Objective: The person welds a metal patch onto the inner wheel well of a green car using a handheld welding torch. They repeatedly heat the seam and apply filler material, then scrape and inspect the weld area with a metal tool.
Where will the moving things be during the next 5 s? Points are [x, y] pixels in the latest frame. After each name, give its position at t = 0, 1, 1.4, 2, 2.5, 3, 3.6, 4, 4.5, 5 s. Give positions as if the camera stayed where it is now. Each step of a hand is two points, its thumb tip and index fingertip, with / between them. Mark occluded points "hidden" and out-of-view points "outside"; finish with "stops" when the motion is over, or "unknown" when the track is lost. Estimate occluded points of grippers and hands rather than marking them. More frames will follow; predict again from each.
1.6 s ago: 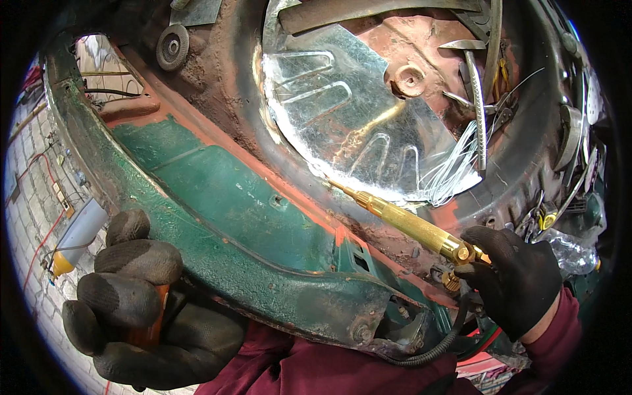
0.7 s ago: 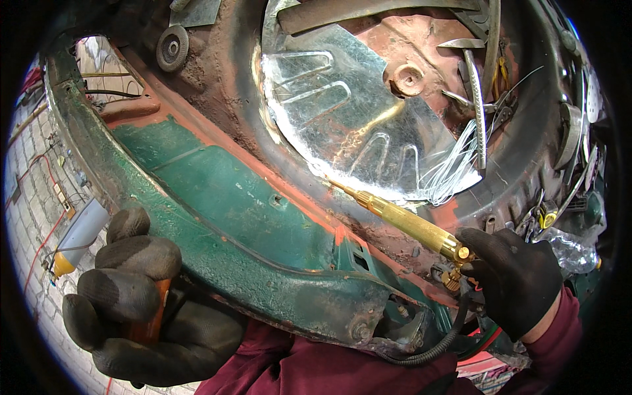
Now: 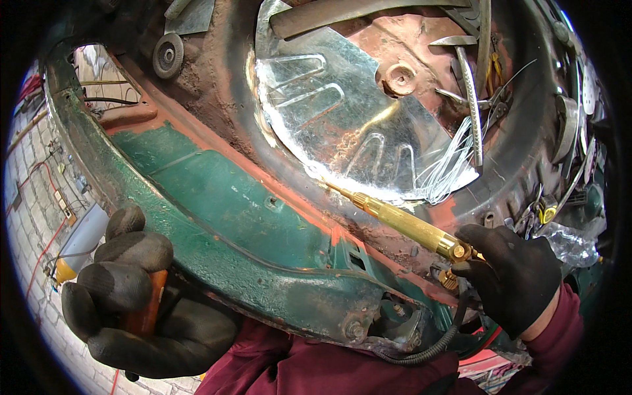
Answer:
left hand: [128, 364]/[66, 296] [111, 355]/[63, 259] [116, 358]/[71, 260] [134, 308]/[82, 323] [125, 322]/[74, 299] [131, 315]/[78, 316] [127, 348]/[72, 275] [120, 345]/[71, 276] [133, 336]/[85, 308] [141, 336]/[82, 275]

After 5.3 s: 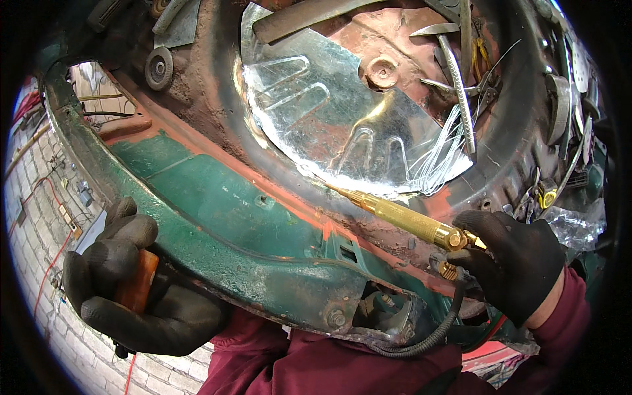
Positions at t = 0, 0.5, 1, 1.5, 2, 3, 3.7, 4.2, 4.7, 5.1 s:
left hand: [137, 310]/[85, 288] [125, 332]/[72, 248] [115, 328]/[80, 237] [129, 293]/[87, 287] [128, 321]/[76, 258] [131, 315]/[83, 277] [131, 272]/[88, 296] [137, 279]/[86, 295] [131, 312]/[79, 293] [119, 312]/[74, 276]
right hand: [467, 256]/[467, 224] [466, 263]/[461, 228] [468, 258]/[467, 227] [468, 256]/[468, 224] [467, 258]/[469, 223] [469, 258]/[469, 226] [473, 258]/[472, 226] [473, 258]/[471, 226] [475, 257]/[475, 226] [482, 261]/[470, 232]

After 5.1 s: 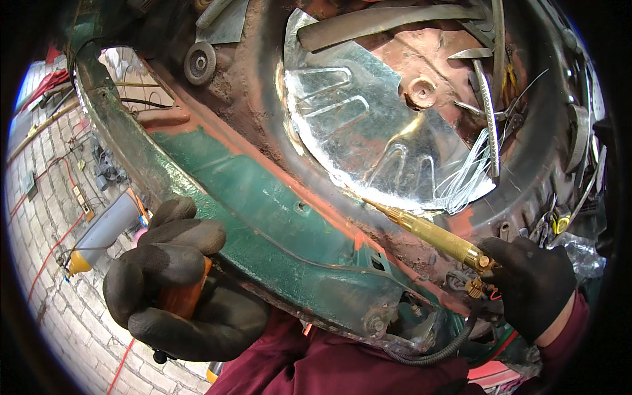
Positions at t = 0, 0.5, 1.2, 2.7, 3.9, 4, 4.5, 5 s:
brass welding torch: [436, 235] [436, 235] [436, 236] [440, 237] [405, 218] [403, 219] [405, 215] [402, 214]
orange lighter: [185, 288] [183, 286] [178, 287] [188, 286] [197, 239] [192, 236] [194, 233] [190, 238]
left hand: [158, 312]/[111, 273] [146, 321]/[109, 261] [136, 337]/[108, 238] [178, 308]/[108, 292] [148, 214]/[158, 165] [147, 209]/[157, 163] [148, 206]/[159, 160] [142, 211]/[153, 165]
right hand: [500, 279]/[493, 251] [495, 280]/[495, 248] [497, 279]/[495, 250] [498, 279]/[499, 249] [484, 283]/[472, 251] [486, 285]/[472, 255] [478, 273]/[478, 242] [478, 276]/[483, 245]

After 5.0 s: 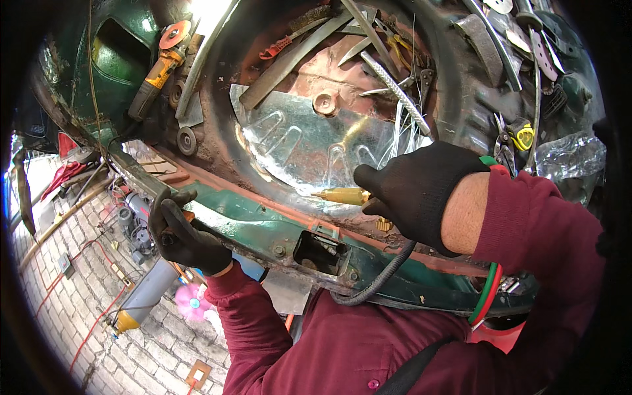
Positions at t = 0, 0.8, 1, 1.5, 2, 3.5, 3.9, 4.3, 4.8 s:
brass welding torch: [346, 196] [358, 157] [374, 133] [481, 48] [502, 72] [474, 125] stops
metal body hammer: [383, 76] [383, 76] [383, 76] [383, 76] [383, 76] [383, 76] [383, 76] [390, 71] [359, 65]
orange lighter: [186, 217] [188, 208] [188, 205] [189, 199] [173, 189] [178, 218] [178, 222] [177, 230] [177, 230]
left hand: [163, 203]/[167, 188] [170, 199]/[171, 183] [177, 186]/[177, 175] [177, 184]/[176, 171] [168, 175]/[172, 161] [158, 208]/[166, 188] [151, 221]/[152, 196] [150, 233]/[148, 206] [148, 240]/[147, 204]
right hand: [376, 209]/[379, 186] [408, 198]/[403, 155] [409, 231]/[416, 166] outside/[552, 350] [519, 308]/[533, 274] [590, 196]/[596, 187] [436, 103]/[429, 79] [406, 95]/[404, 69] [385, 99]/[384, 102]

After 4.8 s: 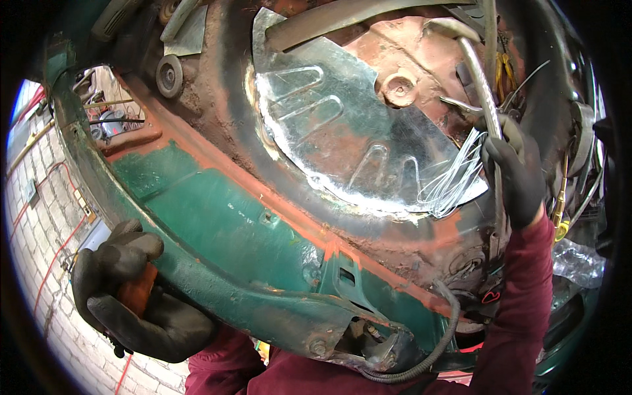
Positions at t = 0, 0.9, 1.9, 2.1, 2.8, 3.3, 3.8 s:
metal body hammer: [479, 74] [358, 189] [354, 192] [358, 182] [366, 192] [360, 195] [360, 200]
orange lighter: [136, 289] [136, 296] [135, 294] [136, 293] [137, 295] [133, 302] [134, 295]
left hand: [97, 317]/[80, 239] [109, 333]/[81, 250] [113, 342]/[81, 252] [105, 336]/[81, 249] [118, 320]/[77, 263] [130, 333]/[79, 287] [109, 328]/[85, 268]
right hand: [489, 138]/[476, 132] [387, 217]/[386, 195] [382, 220]/[380, 198] [392, 217]/[388, 193] [401, 212]/[394, 188] [395, 222]/[387, 192] [395, 221]/[385, 193]

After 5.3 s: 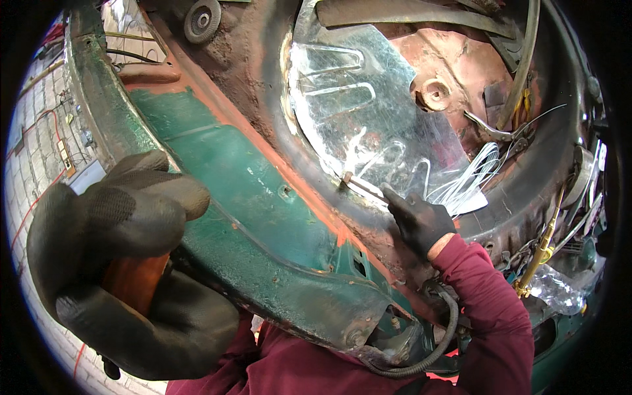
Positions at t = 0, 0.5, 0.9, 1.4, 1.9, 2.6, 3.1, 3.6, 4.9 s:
metal body hammer: [366, 189] [362, 191] [361, 184] [368, 196] [365, 189] [363, 189] [353, 185] [381, 186] [374, 193]
orange lighter: [136, 279] [140, 278] [135, 274] [142, 273] [135, 280] [140, 275] [137, 275] [130, 278] [132, 267]
right hand: [395, 223]/[385, 188] [398, 226]/[378, 196] [398, 221]/[379, 189] [400, 224]/[384, 198] [399, 228]/[384, 194] [396, 220]/[378, 190] [386, 217]/[374, 190] [407, 225]/[400, 194] [401, 236]/[393, 203]

